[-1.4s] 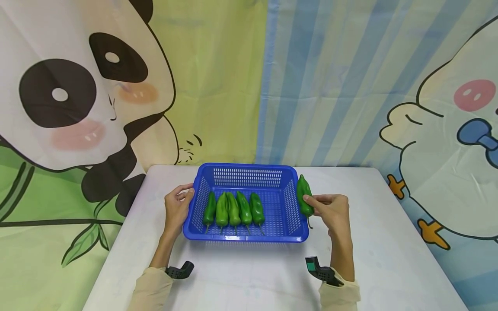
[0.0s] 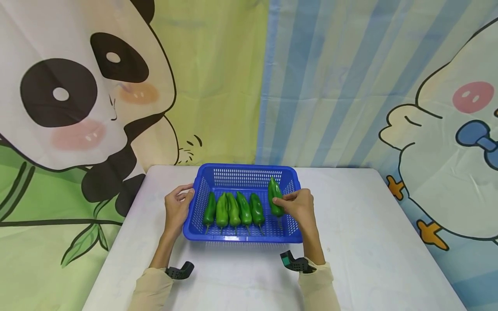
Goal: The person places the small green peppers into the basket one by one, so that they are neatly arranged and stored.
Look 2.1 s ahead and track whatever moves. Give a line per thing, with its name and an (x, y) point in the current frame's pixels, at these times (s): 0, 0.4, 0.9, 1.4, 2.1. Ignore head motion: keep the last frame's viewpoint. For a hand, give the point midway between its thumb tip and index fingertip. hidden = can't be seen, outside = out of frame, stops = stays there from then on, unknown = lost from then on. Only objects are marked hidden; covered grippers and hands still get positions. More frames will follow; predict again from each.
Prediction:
small green pepper: (275, 198) (272, 200) (270, 204) (269, 209) (269, 210)
right hand: (277, 201) (273, 203) (270, 203) (271, 204) (269, 208)

